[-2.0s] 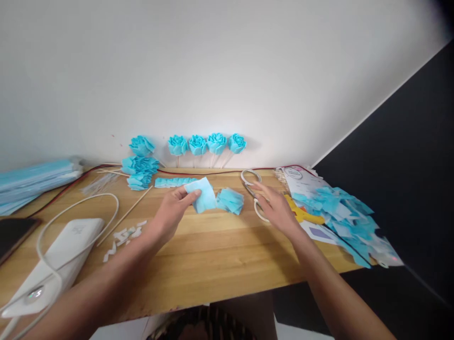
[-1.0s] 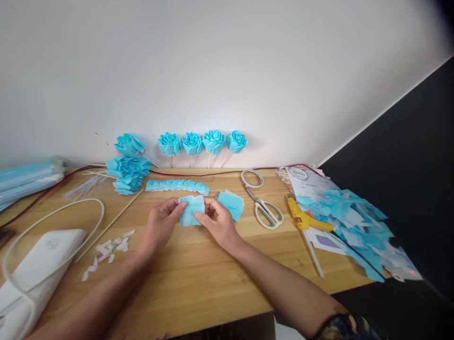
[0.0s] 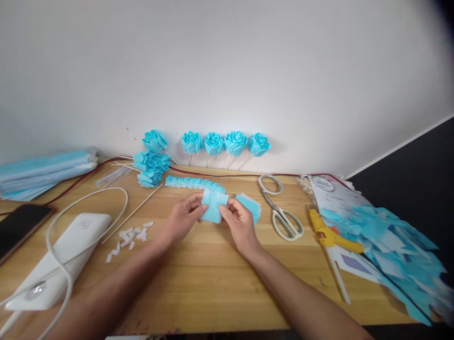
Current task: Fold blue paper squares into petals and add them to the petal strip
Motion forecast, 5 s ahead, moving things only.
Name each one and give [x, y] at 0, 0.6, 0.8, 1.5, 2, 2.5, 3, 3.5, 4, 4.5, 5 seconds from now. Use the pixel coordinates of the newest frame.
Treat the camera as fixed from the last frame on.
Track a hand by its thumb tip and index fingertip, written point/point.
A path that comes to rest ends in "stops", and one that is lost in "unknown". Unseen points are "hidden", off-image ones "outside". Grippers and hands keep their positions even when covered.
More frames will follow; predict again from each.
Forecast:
blue and white paper square: [214, 205] [222, 204] [217, 210] [213, 210] [211, 210] [212, 210] [203, 200] [205, 202] [206, 203] [206, 204] [209, 208]
left hand: [211, 206]/[211, 200] [217, 223]/[227, 202] [206, 213]/[222, 200] [212, 208]/[217, 200] [211, 210]/[213, 206] [208, 201]/[214, 203] [205, 200]/[208, 196] [208, 205]/[211, 200] [212, 206]/[214, 197] [212, 212]/[212, 195] [211, 212]/[213, 196]
right hand: [220, 206]/[220, 210] [223, 202]/[225, 195] [224, 203]/[223, 194] [222, 205]/[219, 206] [227, 201]/[220, 209] [220, 206]/[223, 213] [224, 209]/[217, 205] [219, 210]/[216, 211] [219, 209]/[218, 210] [221, 207]/[217, 208] [215, 213]/[215, 194]

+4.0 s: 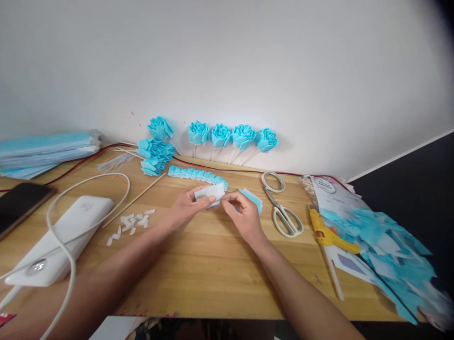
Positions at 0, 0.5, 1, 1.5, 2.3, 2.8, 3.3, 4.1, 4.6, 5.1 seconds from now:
blue and white paper square: [211, 195] [210, 195] [213, 199] [216, 194] [218, 192] [218, 194] [212, 192] [214, 193] [218, 194] [219, 201]
left hand: [217, 197]/[218, 189] [216, 203]/[216, 187] [215, 203]/[217, 188] [207, 187]/[205, 174] [210, 188]/[213, 195] [217, 198]/[214, 206] [212, 194]/[211, 198] [218, 200]/[213, 210] [220, 201]/[213, 211] [218, 203]/[209, 210]
right hand: [223, 201]/[222, 202] [225, 199]/[221, 200] [219, 205]/[219, 186] [219, 204]/[219, 186] [218, 205]/[220, 185] [219, 205]/[221, 185] [228, 204]/[221, 189] [222, 202]/[221, 203] [224, 200]/[226, 187] [220, 205]/[219, 187]

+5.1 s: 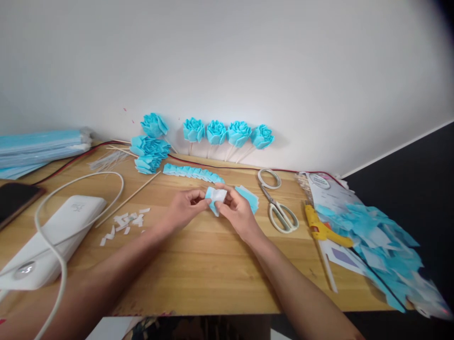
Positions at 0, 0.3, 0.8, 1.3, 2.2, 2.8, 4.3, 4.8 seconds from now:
left hand: [214, 200]/[205, 208] [214, 199]/[210, 207] [213, 202]/[209, 212] [213, 197]/[205, 212] [211, 197]/[206, 210] [213, 198]/[207, 208] [207, 190]/[201, 199] [210, 192]/[203, 201]
right hand: [216, 203]/[215, 185] [218, 200]/[218, 185] [219, 198]/[218, 197] [220, 203]/[215, 202] [215, 204]/[213, 188] [216, 204]/[212, 190] [221, 203]/[211, 189] [214, 203]/[212, 204]

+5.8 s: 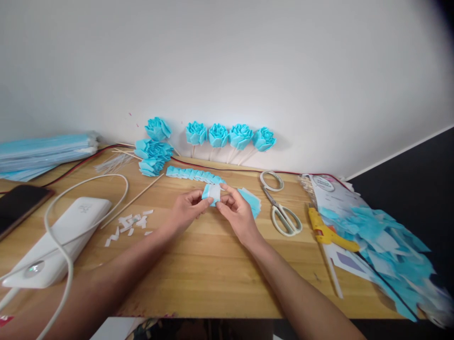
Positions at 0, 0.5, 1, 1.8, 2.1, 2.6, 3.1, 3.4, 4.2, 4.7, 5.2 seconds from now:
blue and white paper square: [211, 194] [212, 195] [214, 198] [214, 198] [216, 198] [215, 199] [216, 200] [216, 200] [215, 203] [218, 207] [217, 210]
left hand: [214, 199]/[205, 208] [213, 201]/[211, 203] [217, 205]/[216, 206] [207, 189]/[206, 202] [213, 192]/[206, 209] [212, 195]/[205, 210] [210, 197]/[203, 211] [211, 194]/[207, 211] [215, 202]/[208, 210] [217, 206]/[210, 214] [219, 207]/[211, 215]
right hand: [217, 202]/[219, 186] [217, 202]/[217, 187] [217, 202]/[214, 194] [218, 201]/[216, 198] [218, 201]/[216, 196] [217, 202]/[215, 197] [216, 203]/[214, 193] [218, 201]/[215, 194] [220, 200]/[214, 194] [227, 194]/[222, 202] [222, 197]/[221, 203]

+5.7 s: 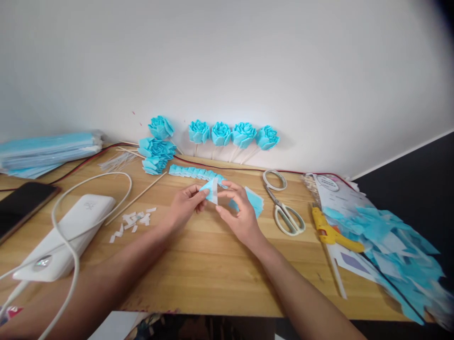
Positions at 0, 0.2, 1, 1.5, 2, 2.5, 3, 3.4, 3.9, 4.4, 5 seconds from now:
blue and white paper square: [211, 191] [212, 193] [216, 194] [217, 197] [219, 204] [215, 201] [219, 204] [217, 204] [216, 201] [214, 203] [211, 195]
left hand: [211, 190]/[205, 201] [214, 193]/[207, 203] [217, 198]/[208, 208] [217, 201]/[209, 209] [221, 207]/[214, 213] [218, 202]/[211, 209] [220, 207]/[212, 214] [220, 205]/[212, 213] [218, 201]/[209, 210] [218, 200]/[209, 209] [213, 193]/[206, 205]
right hand: [219, 206]/[216, 198] [218, 204]/[216, 204] [220, 201]/[220, 188] [222, 200]/[217, 196] [221, 201]/[222, 200] [226, 200]/[216, 197] [220, 202]/[219, 196] [223, 201]/[219, 200] [227, 202]/[214, 197] [227, 200]/[215, 194] [218, 205]/[218, 206]

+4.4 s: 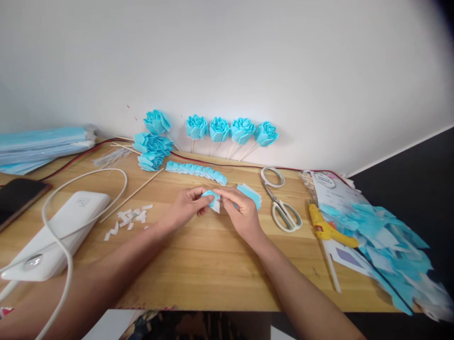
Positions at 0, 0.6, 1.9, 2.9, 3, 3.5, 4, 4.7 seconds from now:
left hand: [216, 197]/[207, 206] [211, 190]/[204, 201] [214, 194]/[204, 205] [214, 192]/[208, 204] [212, 188]/[208, 202] [209, 184]/[207, 203] [211, 188]/[206, 204] [210, 190]/[205, 205]
right hand: [225, 197]/[213, 191] [216, 202]/[216, 203] [219, 198]/[218, 197] stops

